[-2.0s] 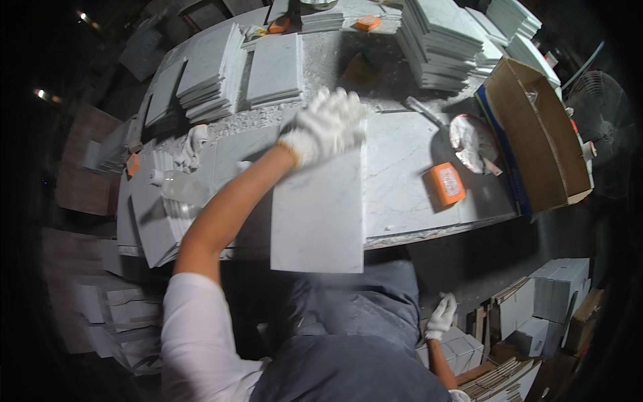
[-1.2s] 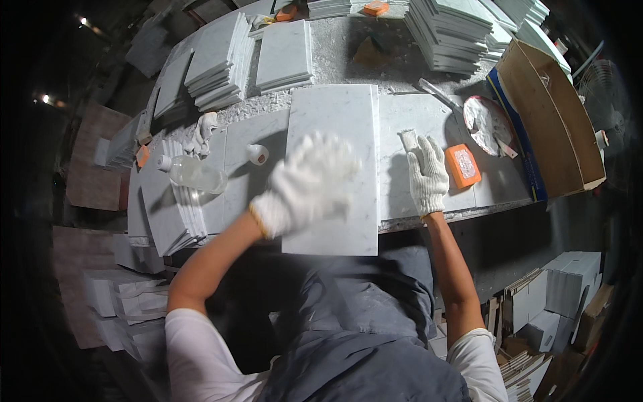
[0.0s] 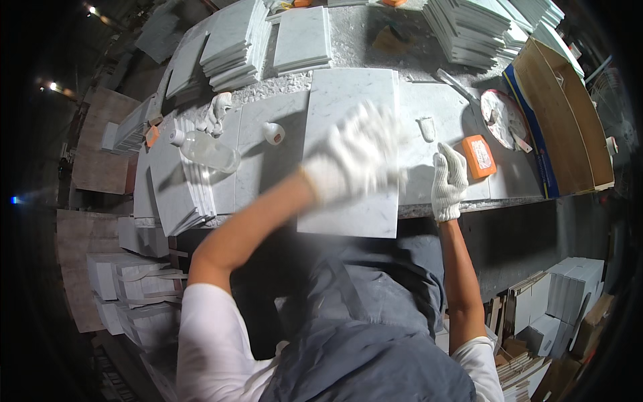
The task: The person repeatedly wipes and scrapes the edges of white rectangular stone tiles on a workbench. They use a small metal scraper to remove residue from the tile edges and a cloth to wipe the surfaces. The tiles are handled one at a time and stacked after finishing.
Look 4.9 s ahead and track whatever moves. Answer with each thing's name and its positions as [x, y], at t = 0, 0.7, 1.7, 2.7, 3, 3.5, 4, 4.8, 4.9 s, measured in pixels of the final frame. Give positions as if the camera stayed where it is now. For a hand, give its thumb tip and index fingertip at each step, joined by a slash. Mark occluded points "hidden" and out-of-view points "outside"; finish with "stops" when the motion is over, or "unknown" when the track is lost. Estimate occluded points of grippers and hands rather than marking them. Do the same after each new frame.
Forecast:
left hand: [403, 176]/[404, 132] [383, 118]/[375, 77] [413, 293]/[419, 253] [367, 189]/[368, 148] [366, 196]/[367, 154] [366, 200]/[368, 155] [363, 212]/[366, 164] [401, 250]/[400, 241] [404, 293]/[425, 265]
right hand: [440, 156]/[442, 145] [434, 163]/[435, 151] [424, 255]/[420, 249] [384, 241]/[383, 240] [383, 242]/[382, 236] [383, 242]/[382, 236] [384, 242]/[383, 236] [383, 233]/[364, 225] [387, 232]/[364, 225]

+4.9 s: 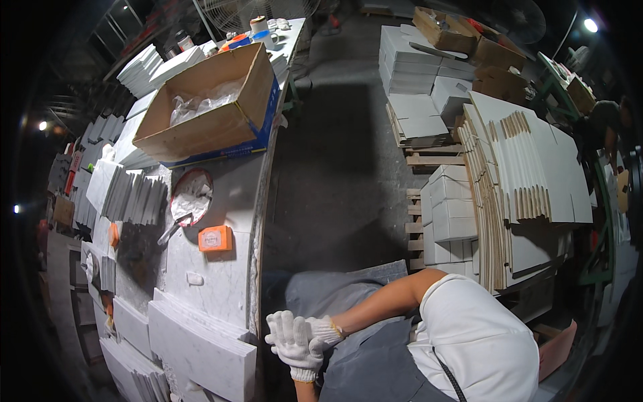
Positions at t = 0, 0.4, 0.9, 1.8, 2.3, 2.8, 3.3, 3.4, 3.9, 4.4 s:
left hand: [321, 337]/[298, 314] [307, 353]/[294, 347] [241, 362]/[220, 353] [173, 320]/[159, 314] [263, 378]/[248, 372] [193, 326]/[167, 315] [285, 385]/[274, 378] [247, 392]/[237, 389] [208, 369]/[190, 357] [313, 351]/[289, 332]
right hand: [274, 332]/[269, 346] [269, 289]/[278, 297] [280, 295]/[280, 291] [277, 318]/[283, 318] [285, 310]/[287, 310] [285, 310]/[290, 310] [284, 306]/[292, 308] stops

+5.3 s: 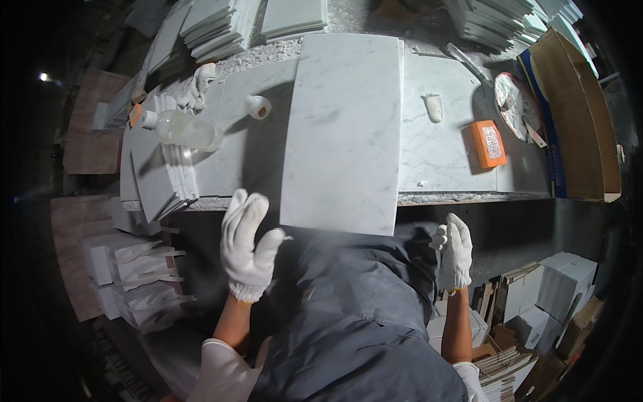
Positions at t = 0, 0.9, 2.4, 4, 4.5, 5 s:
white marble tile: [344, 129] [344, 129] [358, 109] [357, 91] stops
metal scraper blade: [535, 137] [535, 137] [535, 137] [516, 125] [484, 131] [353, 151]
stack of white marble tiles: [347, 133] [346, 135] [363, 115] stops
left hand: [286, 233]/[263, 199] [314, 204]/[299, 183] [320, 226]/[284, 161] [294, 176]/[275, 145] [306, 166]/[285, 139] [314, 182]/[285, 148]
right hand: [449, 222]/[446, 216] [395, 195]/[401, 169] [490, 209]/[516, 195] [522, 135]/[521, 130] [502, 147]/[497, 140] [393, 158]/[395, 147]

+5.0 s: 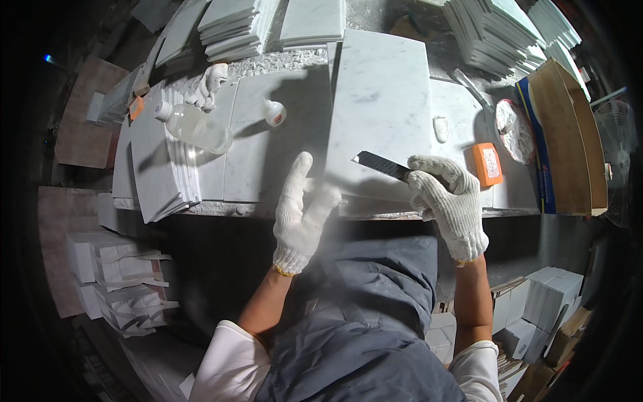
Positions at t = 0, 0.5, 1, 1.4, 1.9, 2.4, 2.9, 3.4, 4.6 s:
metal scraper blade: [382, 165] [360, 168] [435, 202] [380, 184] [352, 180] [343, 164] [354, 208] [373, 230] [374, 233]
small white glue bottle: [274, 113] [274, 113] [274, 113] [268, 122] [269, 142] [269, 142] [266, 148] [290, 169] [294, 179]
left hand: [331, 192]/[303, 156] [311, 201]/[292, 169] [285, 126]/[255, 108] [279, 121]/[260, 117] [278, 142]/[263, 135] [279, 141]/[265, 136] [278, 147]/[262, 140] [281, 172]/[280, 146] [283, 195]/[284, 159]
right hand: [412, 173]/[411, 163] [392, 182]/[392, 164] [437, 221]/[422, 213] [403, 208]/[397, 175] [364, 207]/[361, 180] [362, 193]/[352, 165] [374, 238]/[365, 206] [380, 261]/[379, 230] [383, 262]/[379, 233]

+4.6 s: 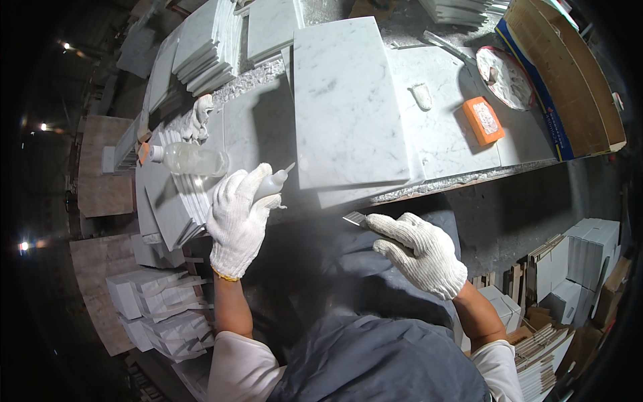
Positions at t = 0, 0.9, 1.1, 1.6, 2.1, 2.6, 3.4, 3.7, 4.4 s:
metal scraper blade: [360, 220] [359, 220] [360, 219] [360, 219] [359, 219] [370, 228] [512, 103] [494, 92] [500, 96]
small white glue bottle: [269, 185] [272, 184] [271, 183] [271, 182] [272, 181] [269, 177] [242, 190] [249, 182] [256, 177]
left hand: [274, 201]/[264, 169] [273, 200]/[268, 169] [272, 198]/[266, 167] [271, 200]/[267, 166] [271, 198]/[267, 166] [275, 193]/[263, 166] [234, 195]/[220, 169] [244, 188]/[222, 161] [251, 186]/[236, 159]
right hand: [378, 247]/[370, 219] [379, 248]/[369, 216] [380, 248]/[370, 216] [380, 247]/[371, 217] [379, 247]/[372, 217] [391, 255]/[385, 223] [517, 118]/[518, 104] [506, 102]/[502, 92] [508, 109]/[506, 96]

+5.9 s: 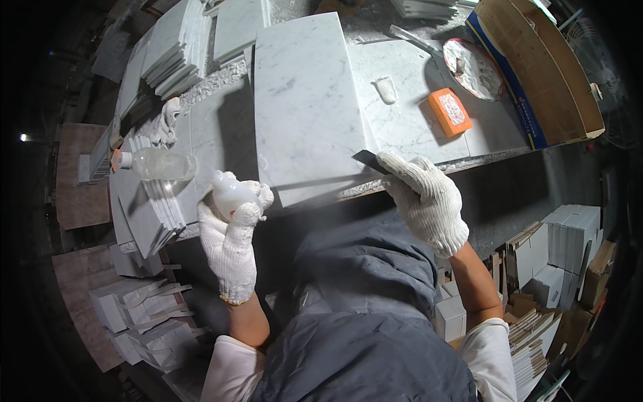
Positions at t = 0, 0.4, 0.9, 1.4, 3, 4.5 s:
metal scraper blade: [371, 161] [386, 149] [412, 158] [416, 162] hidden [412, 161]
small white glue bottle: [234, 196] [269, 197] [305, 189] [318, 184] stops
left hand: [252, 204]/[225, 177] [283, 208]/[263, 173] [312, 205]/[301, 173] [322, 201]/[315, 172] stops
right hand: [386, 184]/[373, 155] [398, 171]/[398, 143] [422, 178]/[423, 156] [426, 181]/[425, 160] unknown

